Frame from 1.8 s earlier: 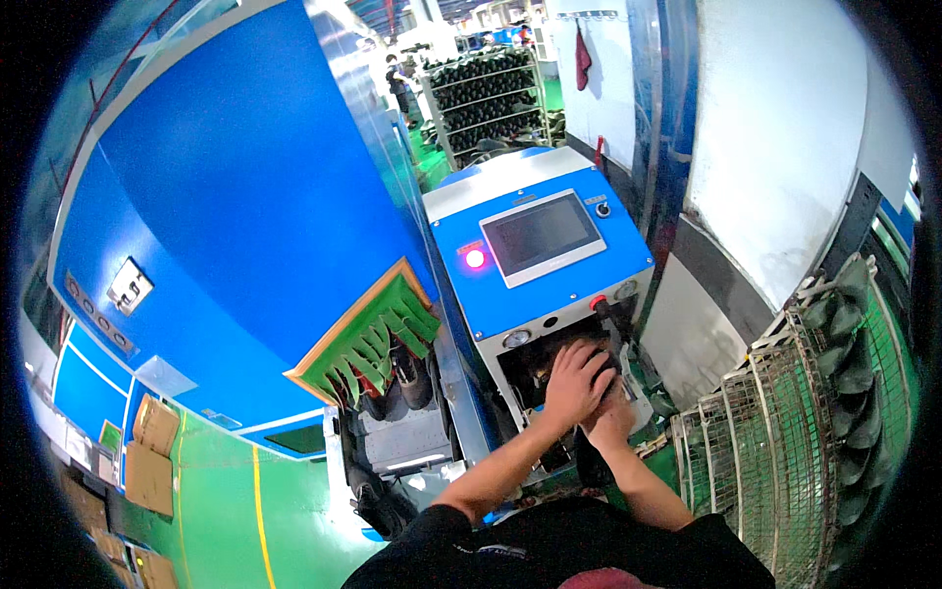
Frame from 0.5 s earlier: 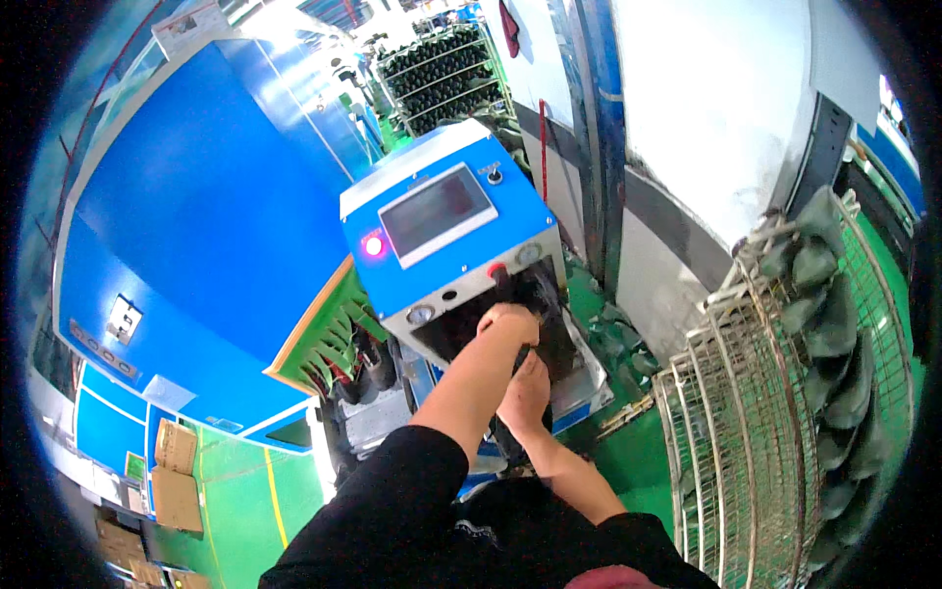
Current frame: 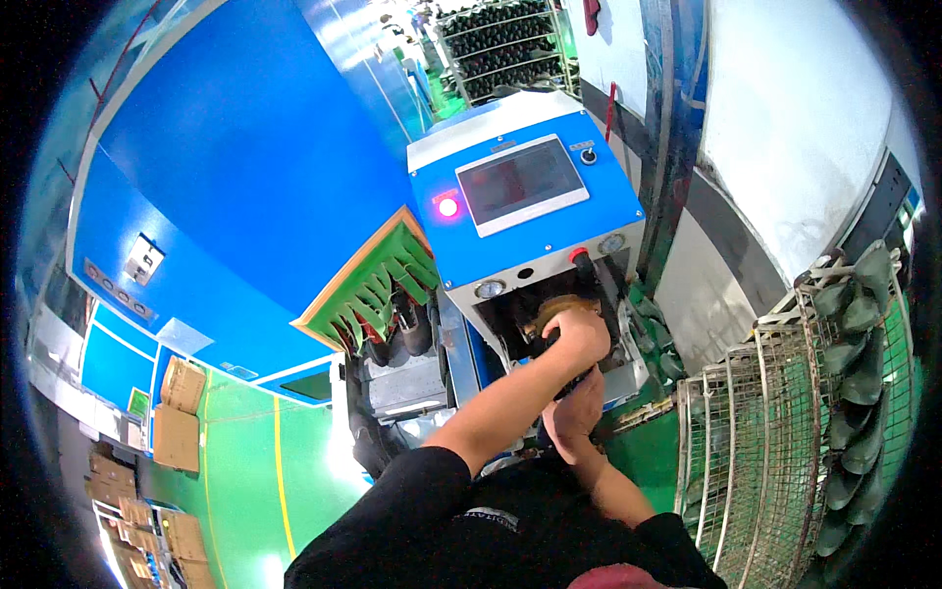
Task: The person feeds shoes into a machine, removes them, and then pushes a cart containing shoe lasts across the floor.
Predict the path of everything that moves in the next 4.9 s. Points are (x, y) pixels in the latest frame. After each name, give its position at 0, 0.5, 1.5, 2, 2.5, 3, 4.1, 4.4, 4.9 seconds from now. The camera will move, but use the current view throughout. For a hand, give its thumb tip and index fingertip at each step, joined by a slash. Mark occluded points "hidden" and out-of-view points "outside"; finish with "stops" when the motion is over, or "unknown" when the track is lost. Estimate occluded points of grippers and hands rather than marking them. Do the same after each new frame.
black and grey sneaker: (567, 386) (617, 421) (564, 440) (573, 439) (531, 446) (437, 431) outside outside outside
black and grey sneaker: (375, 446) (375, 446) (375, 446) (375, 446) (375, 446) (375, 446) outside outside outside
green plastic shoe last: hidden (577, 347) (712, 378) (885, 342) (865, 317) stops
left hand: (592, 344)/(580, 335) (554, 401)/(564, 403) (537, 419)/(547, 427) (563, 422)/(572, 428) (501, 431)/(513, 433) (399, 469)/(396, 462) outside outside (457, 436)/(457, 437)
right hand: (547, 384)/(593, 361) (582, 451)/(622, 414) (682, 460)/(733, 414) (874, 331)/(893, 338) (827, 382)/(842, 383) (577, 431)/(576, 414) (547, 430)/(532, 424) (509, 449)/(498, 442) (466, 269)/(461, 238)

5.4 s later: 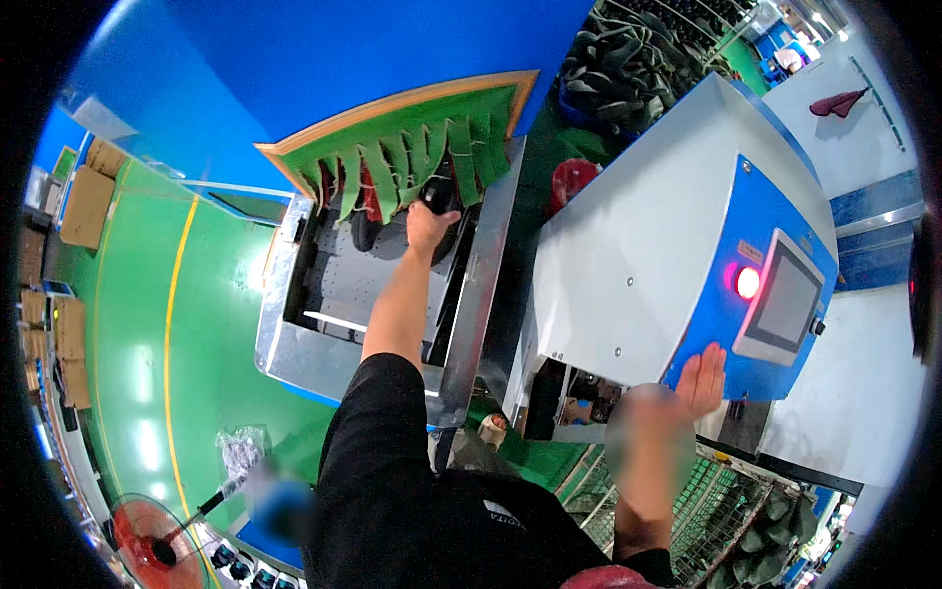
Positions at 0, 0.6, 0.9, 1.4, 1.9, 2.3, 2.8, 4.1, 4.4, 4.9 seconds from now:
black and grey sneaker: (439, 203) (395, 277) (378, 366) (377, 367) (382, 374) (511, 463) (631, 507) (614, 492) (609, 491) (599, 492)
green plastic shoe last: (439, 188) (401, 260) (347, 405) (272, 438) (349, 433) hidden hidden hidden outside (559, 585)
left hand: (455, 217)/(419, 200) (391, 293)/(381, 258) (369, 398)/(358, 353) (381, 392)/(355, 354) (379, 382)/(369, 362) (459, 501)/(478, 429) (530, 442)/(538, 439) (512, 428)/(513, 414) (537, 472)/(536, 460) (551, 476)/(555, 469)
right hand: (656, 383)/(697, 357) (664, 389)/(703, 348) (674, 382)/(706, 341) (683, 372)/(709, 340) (603, 416)/(632, 392) (524, 494)/(566, 402) (655, 498)/(647, 468) (637, 491)/(668, 443) (635, 477)/(656, 438) (628, 484)/(657, 442)

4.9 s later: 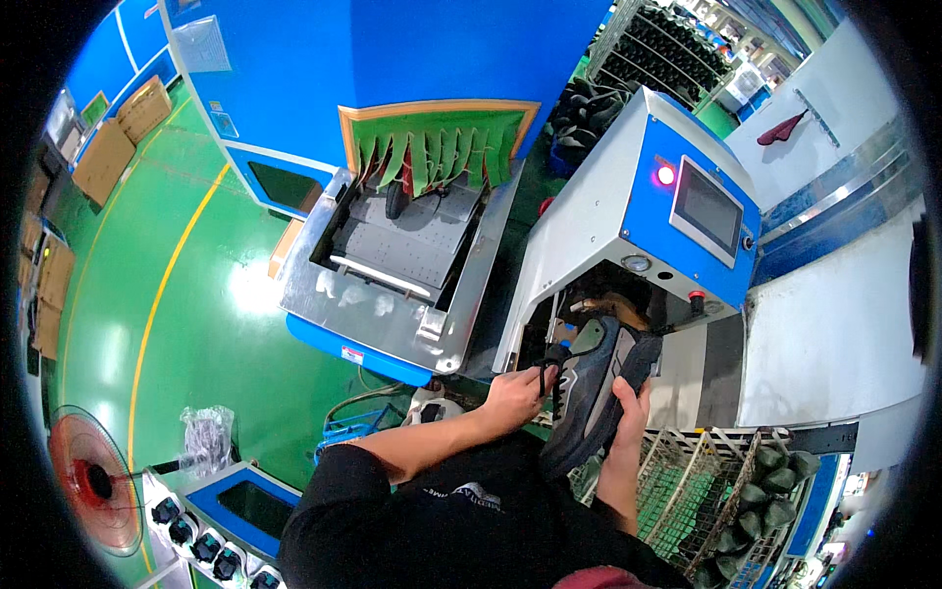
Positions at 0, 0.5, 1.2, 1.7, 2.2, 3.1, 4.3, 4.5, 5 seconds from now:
black and grey sneaker: (593, 390) (580, 413) (615, 434) (619, 409) (612, 376) (603, 352) (605, 364) (615, 361) (600, 360)
green plastic shoe last: (587, 339) (577, 350) (622, 375) (606, 366) hidden hidden hidden hidden hidden
left hand: (547, 385)/(551, 373) (533, 417)/(542, 407) (609, 362)/(599, 369) (572, 409)/(568, 409) (574, 392)/(569, 379) (512, 379)/(514, 389) (646, 325)/(631, 316) (647, 329)/(633, 321) (640, 333)/(632, 323)
right hand: (619, 381)/(637, 357) (610, 397)/(601, 380) (644, 419)/(633, 405) (635, 389)/(657, 370) (604, 353)/(639, 317) (594, 337)/(627, 317) (591, 349)/(635, 351) (589, 356)/(634, 356) (588, 364)/(621, 359)

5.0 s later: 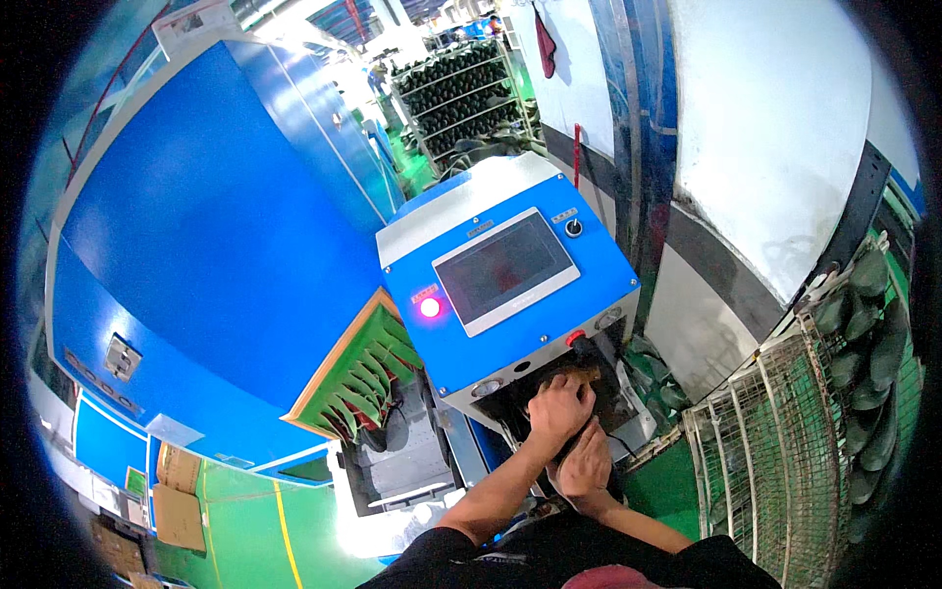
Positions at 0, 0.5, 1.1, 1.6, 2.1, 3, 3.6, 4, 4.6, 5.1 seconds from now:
black and grey sneaker: (574, 439) (588, 439) (600, 510) (573, 501) (550, 492) (573, 507) (444, 531) (392, 522) stops
green plastic shoe last: hidden hidden (574, 422) (573, 440) (762, 454) hidden hidden hidden hidden hidden
left hand: (586, 387)/(575, 384) (597, 389)/(588, 396) (568, 477)/(587, 487) (593, 513)/(604, 520) (520, 486)/(525, 495) (551, 495)/(555, 502) (373, 538)/(390, 539) (418, 546)/(408, 545) (380, 436)/(363, 444) (405, 439)/(396, 447)
right hand: (572, 447)/(595, 417) (570, 460)/(602, 428) (609, 521)/(608, 496) (573, 478)/(592, 451) (734, 537)/(783, 482) unknown

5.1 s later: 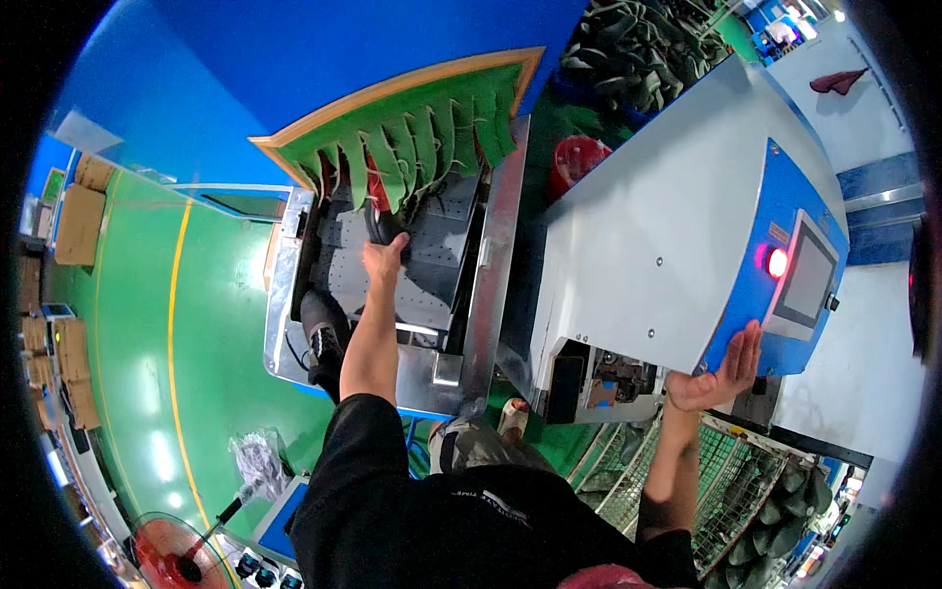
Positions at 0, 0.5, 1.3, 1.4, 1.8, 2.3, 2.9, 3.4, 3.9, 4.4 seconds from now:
black and grey sneaker: (383, 218) (428, 362) (412, 348) (410, 348) (452, 412) (643, 490) (663, 492) (639, 481) (641, 481) (639, 472)
green plastic shoe last: hidden (435, 319) (410, 319) (408, 321) (426, 378) (642, 471) (673, 476) (657, 446) (658, 448) (657, 440)
left hand: (406, 237)/(382, 236) (413, 391)/(423, 385) (436, 346)/(391, 338) (434, 347)/(394, 339) (435, 407)/(407, 374) (587, 481)/(595, 449) (618, 546)/(643, 496) (588, 466)/(595, 450) (600, 460)/(594, 446) (601, 458)/(599, 451)
right hand: (712, 372)/(742, 327) (721, 357)/(742, 315) (725, 345)/(740, 317) (726, 345)/(742, 316) (656, 404)/(695, 379) (672, 471)/(665, 448) (678, 492)/(672, 464) (663, 468)/(667, 440) (661, 469)/(682, 430) (660, 459)/(673, 422)

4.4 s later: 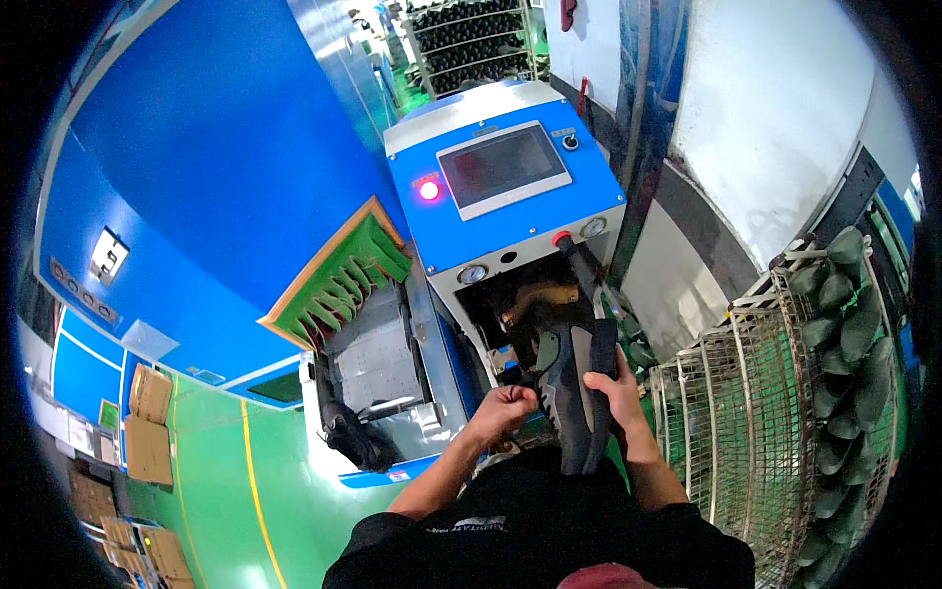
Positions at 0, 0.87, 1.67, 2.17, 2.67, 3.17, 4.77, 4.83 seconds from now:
black and grey sneaker: (580, 395) (615, 400) (592, 346) (581, 360) (565, 352) (592, 369) (594, 452) (602, 455)
green plastic shoe last: (548, 352) (581, 354) hidden hidden hidden (559, 324) (878, 460) hidden
left hand: (534, 401)/(534, 399) (571, 385)/(569, 381) (570, 379)/(580, 380) (554, 391)/(564, 393) (524, 419)/(533, 423) (536, 413)/(541, 416) (562, 420)/(571, 415) (574, 424)/(580, 415)
right hand: (590, 372)/(604, 342) (630, 376)/(617, 377) (571, 334)/(580, 278) (552, 346)/(566, 296) (549, 341)/(558, 298) (574, 394)/(600, 354) (831, 499)/(865, 490) unknown

